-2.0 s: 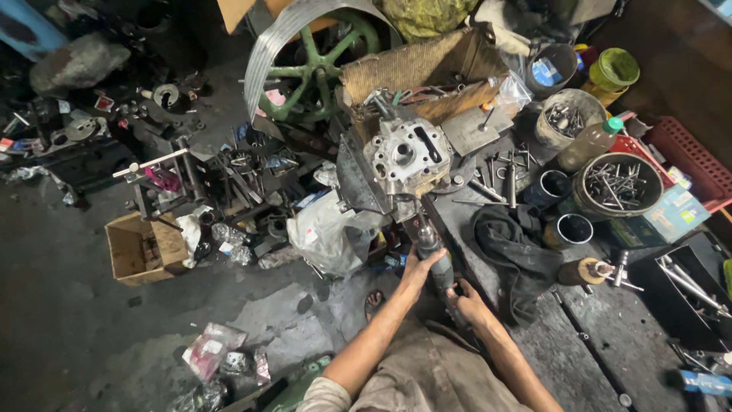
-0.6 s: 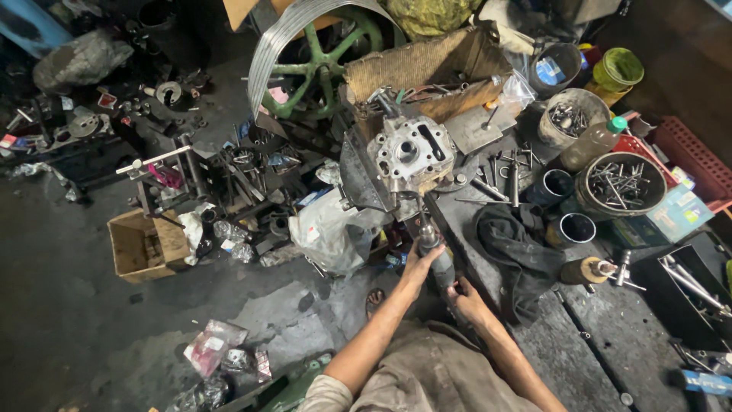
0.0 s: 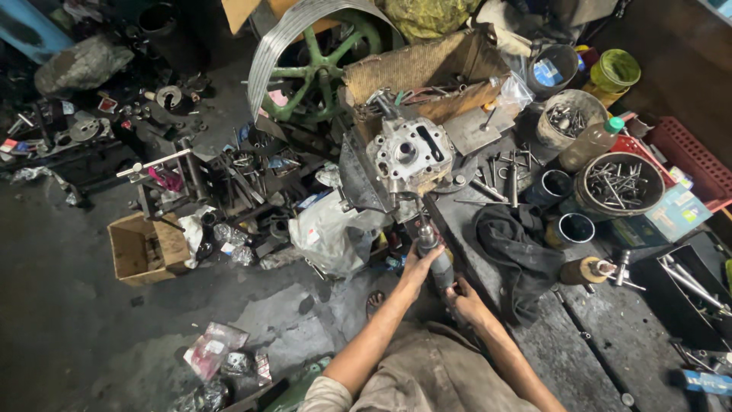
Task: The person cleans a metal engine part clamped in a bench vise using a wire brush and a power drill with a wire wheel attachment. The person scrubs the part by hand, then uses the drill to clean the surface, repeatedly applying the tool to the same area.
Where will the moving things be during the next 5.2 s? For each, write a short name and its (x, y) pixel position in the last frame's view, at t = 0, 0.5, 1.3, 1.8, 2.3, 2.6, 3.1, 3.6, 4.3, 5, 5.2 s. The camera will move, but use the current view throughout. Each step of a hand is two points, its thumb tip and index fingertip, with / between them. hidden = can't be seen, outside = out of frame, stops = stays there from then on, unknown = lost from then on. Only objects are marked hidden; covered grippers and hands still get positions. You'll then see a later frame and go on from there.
right hand: (446, 287)/(446, 276) (446, 288)/(445, 282) (446, 289)/(445, 283) (446, 287)/(445, 281) (444, 287)/(445, 279) (446, 289)/(453, 277) (461, 273)/(442, 294) (448, 281)/(440, 290) (448, 284)/(442, 288) (445, 288)/(456, 279) (446, 288)/(447, 282)

